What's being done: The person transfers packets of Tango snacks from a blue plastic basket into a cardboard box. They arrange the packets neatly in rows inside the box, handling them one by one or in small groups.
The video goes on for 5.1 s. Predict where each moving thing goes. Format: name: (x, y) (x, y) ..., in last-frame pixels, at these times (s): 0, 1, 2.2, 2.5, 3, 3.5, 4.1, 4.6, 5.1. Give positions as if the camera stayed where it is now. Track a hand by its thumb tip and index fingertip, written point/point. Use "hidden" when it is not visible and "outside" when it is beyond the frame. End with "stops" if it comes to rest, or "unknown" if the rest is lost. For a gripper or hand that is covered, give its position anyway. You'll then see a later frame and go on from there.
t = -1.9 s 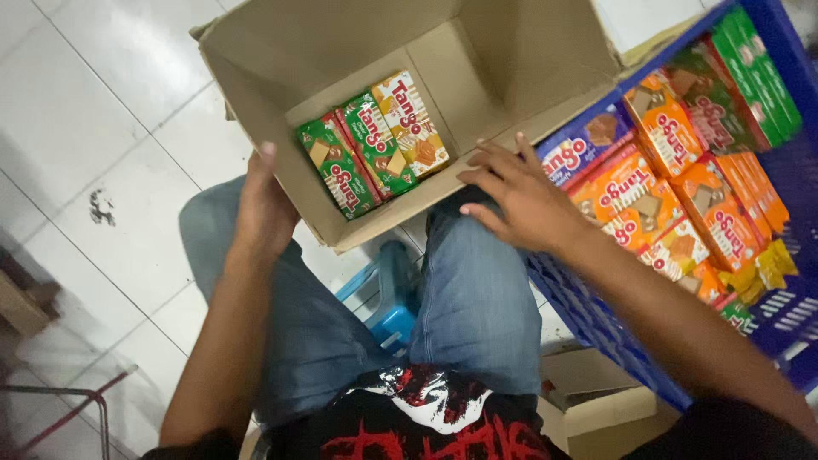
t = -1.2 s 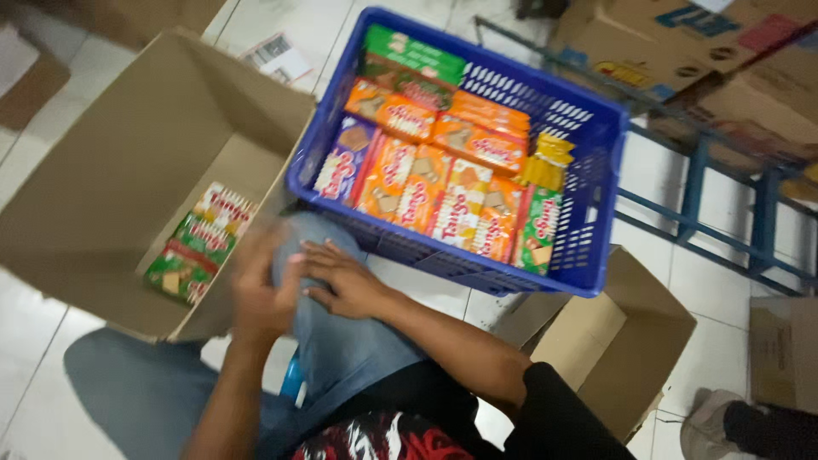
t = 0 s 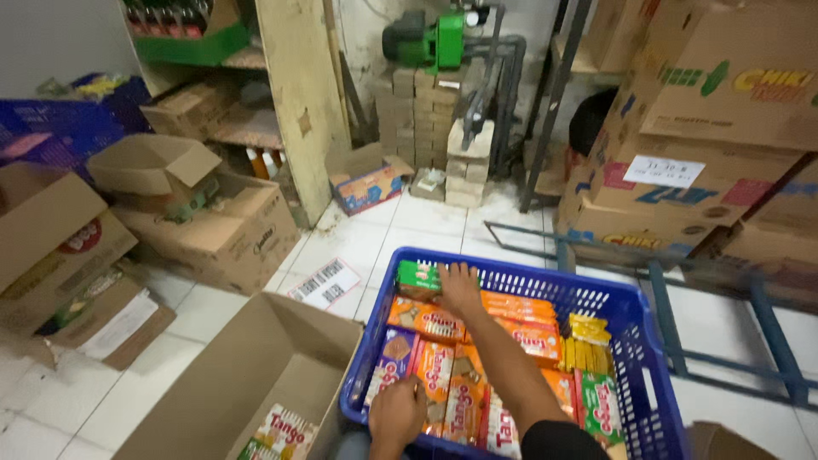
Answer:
open cardboard box: (249, 390) (249, 390) (248, 427) (240, 429) (242, 426) (240, 423) (236, 423) (239, 420) (223, 436)
stack of green Tango packets: (428, 279) (333, 383) (310, 396) (310, 397) (315, 400) (310, 399) (308, 400) (305, 394) (305, 394)
left hand: (420, 387)/(417, 395) (328, 389)/(344, 336) (322, 414)/(346, 395) (327, 394)/(325, 391) (305, 393)/(302, 373) (292, 392)/(288, 382) (276, 400)/(272, 398) (284, 398)/(262, 387) (382, 395)/(375, 375)
right hand: (440, 297)/(441, 264) (339, 373)/(342, 347) (303, 333)/(305, 324) (303, 335)/(305, 327) (300, 336)/(304, 327) (297, 337)/(303, 330) (298, 338)/(303, 335) (297, 336)/(308, 336) (339, 307)/(337, 309)

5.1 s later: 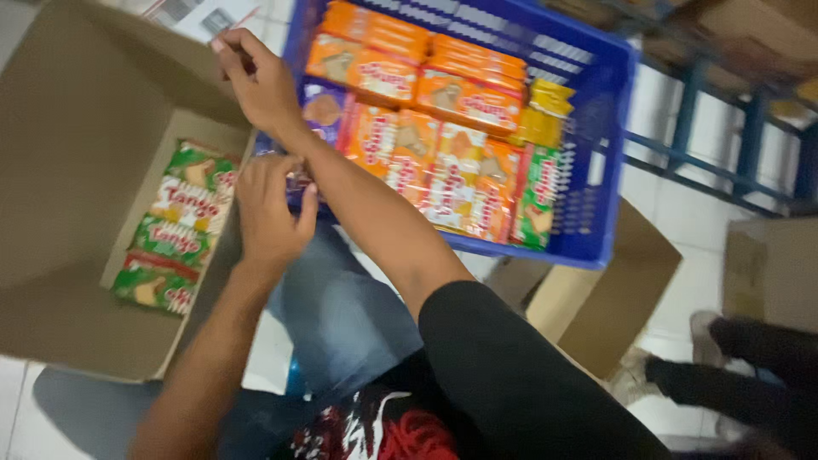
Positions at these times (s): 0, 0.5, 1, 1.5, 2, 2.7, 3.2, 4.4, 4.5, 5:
open cardboard box: (115, 198) (115, 198) (115, 198) (115, 198) (115, 198) (115, 198) (115, 198) (98, 195) (103, 198) (99, 192)
stack of green Tango packets: (538, 195) (551, 191) (533, 188) (545, 192) (578, 186) (244, 167) outside (207, 124) (205, 124) (200, 130)
left hand: (312, 188)/(298, 161) (399, 186)/(389, 172) (486, 223)/(481, 196) (482, 223)/(475, 205) (469, 226)/(467, 209) (275, 212)/(246, 178) (34, 149)/outside (245, 149)/(221, 158) (233, 139)/(229, 155) (185, 134)/(156, 122)
right hand: (218, 48)/(216, 52) (543, 141)/(564, 122) (520, 180)/(530, 184) (530, 181)/(537, 188) (560, 175)/(604, 156) (260, 170)/(278, 68) outside (162, 91)/(145, 57) stops

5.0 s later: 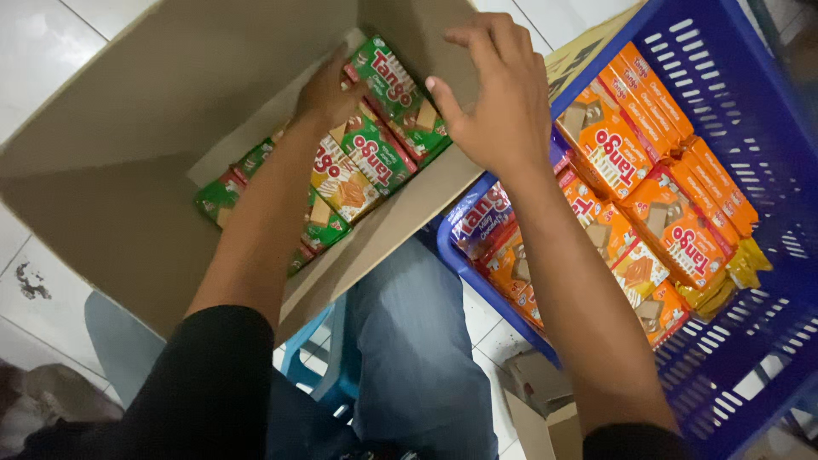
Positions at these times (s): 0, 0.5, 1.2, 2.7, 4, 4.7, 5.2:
open cardboard box: (281, 141) (282, 145) (283, 140) (271, 166) (277, 118) stops
stack of orange Tango packets: (660, 313) (660, 313) (660, 313) (660, 313) (660, 313) (629, 313) (647, 336)
left hand: (368, 80)/(344, 45) (362, 86)/(361, 62) (352, 59)/(348, 47) (256, 140)/(239, 144) (272, 392)/(282, 354) (608, 377)/(618, 339) (606, 386)/(603, 352)
right hand: (432, 84)/(446, 39) (431, 80)/(443, 42) (430, 83)/(443, 44) (433, 96)/(442, 61) (502, 257)/(532, 221) (640, 312)/(640, 309) (640, 324)/(641, 324)

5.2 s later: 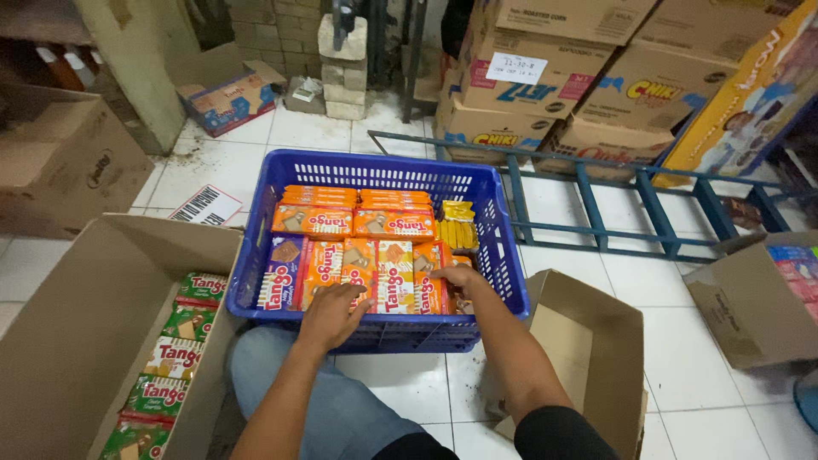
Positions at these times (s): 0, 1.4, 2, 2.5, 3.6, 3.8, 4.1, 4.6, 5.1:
open cardboard box: (115, 345) (97, 357) (74, 363) (56, 367) outside outside outside outside outside
stack of orange Tango packets: (432, 277) (38, 414) (67, 429) (47, 426) (43, 446) stops
left hand: (372, 301)/(367, 292) outside outside outside outside outside outside outside outside
right hand: (424, 276)/(440, 278) (53, 417)/(17, 421) (84, 429)/(36, 443) (69, 420)/(35, 428) (85, 443)/(43, 429) (111, 428)/(131, 410) (139, 452)/(156, 423) (163, 430)/(162, 397) (163, 405)/(167, 376)

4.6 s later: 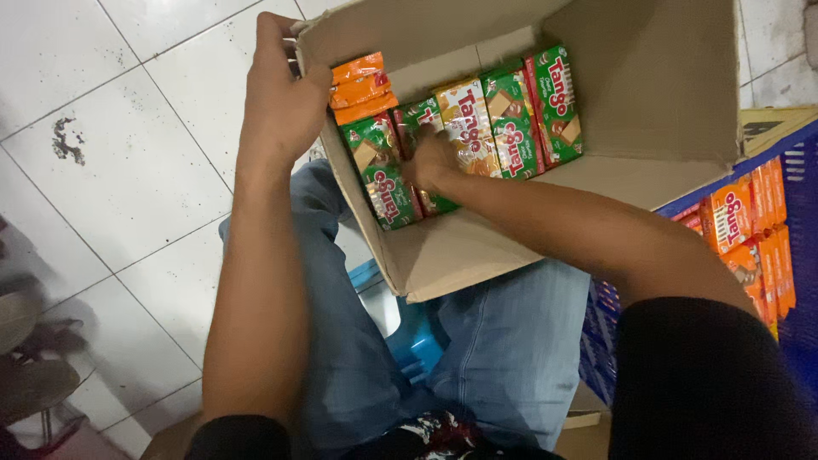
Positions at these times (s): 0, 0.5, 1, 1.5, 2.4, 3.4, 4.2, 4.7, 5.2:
open cardboard box: (518, 128) (526, 134) (519, 143) (537, 123) (537, 123) (537, 123) (537, 123) (537, 123) (516, 125)
stack of yellow-white Tango packets: (690, 330) (690, 330) (690, 330) (690, 330) (670, 333) (682, 350) outside (768, 284) (416, 71)
left hand: (312, 69)/(307, 41) (324, 51)/(318, 40) (327, 54)/(303, 22) (582, 220)/(583, 181) (676, 349)/(654, 323) (665, 342)/(649, 312) (782, 458)/(806, 375) (554, 239)/(580, 141) (346, 108)/(328, 19)
right hand: (403, 170)/(425, 139) (427, 155)/(445, 127) (580, 264)/(575, 247) (692, 403)/(704, 391) (687, 335)/(676, 329) (709, 344)/(685, 325) outside (712, 328)/outside (452, 91)/outside

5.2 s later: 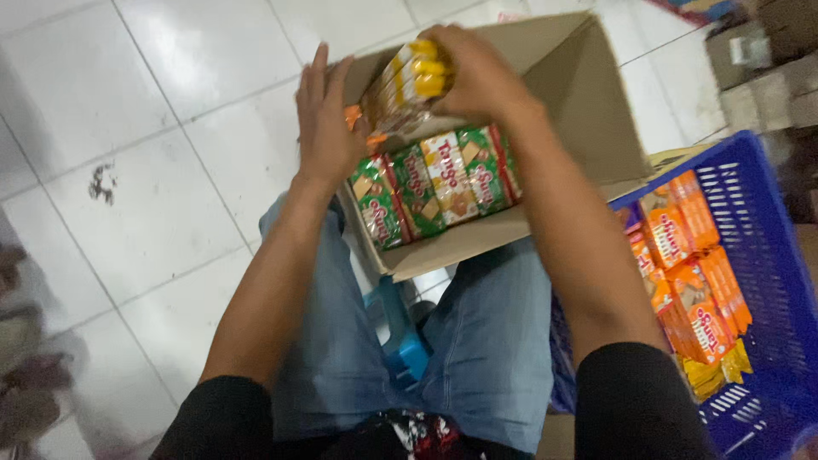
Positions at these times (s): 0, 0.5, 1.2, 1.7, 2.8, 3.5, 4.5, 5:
open cardboard box: (479, 141) (484, 133) (578, 162) (573, 158) (643, 252) stops
stack of yellow-white Tango packets: (406, 84) (425, 87) (486, 106) (486, 163) (486, 163) (486, 163) (486, 163) hidden
stack of orange Tango packets: (655, 329) (655, 329) (655, 329) (655, 329) (638, 317) (625, 306) (680, 180) (528, 46)
left hand: (357, 121)/(351, 59) (347, 120)/(355, 57) (420, 105)/(451, 35) (412, 106)/(441, 42) (611, 287)/(618, 289) (600, 286)/(611, 278) (594, 201)/(627, 96) (493, 74)/(491, 19)
right hand: (432, 109)/(421, 44) (444, 110)/(427, 67) (468, 136)/(472, 75) (529, 185)/(534, 144) (619, 296)/(633, 293) (615, 284)/(610, 288) (594, 208)/(664, 147) (482, 177)/(484, 135)

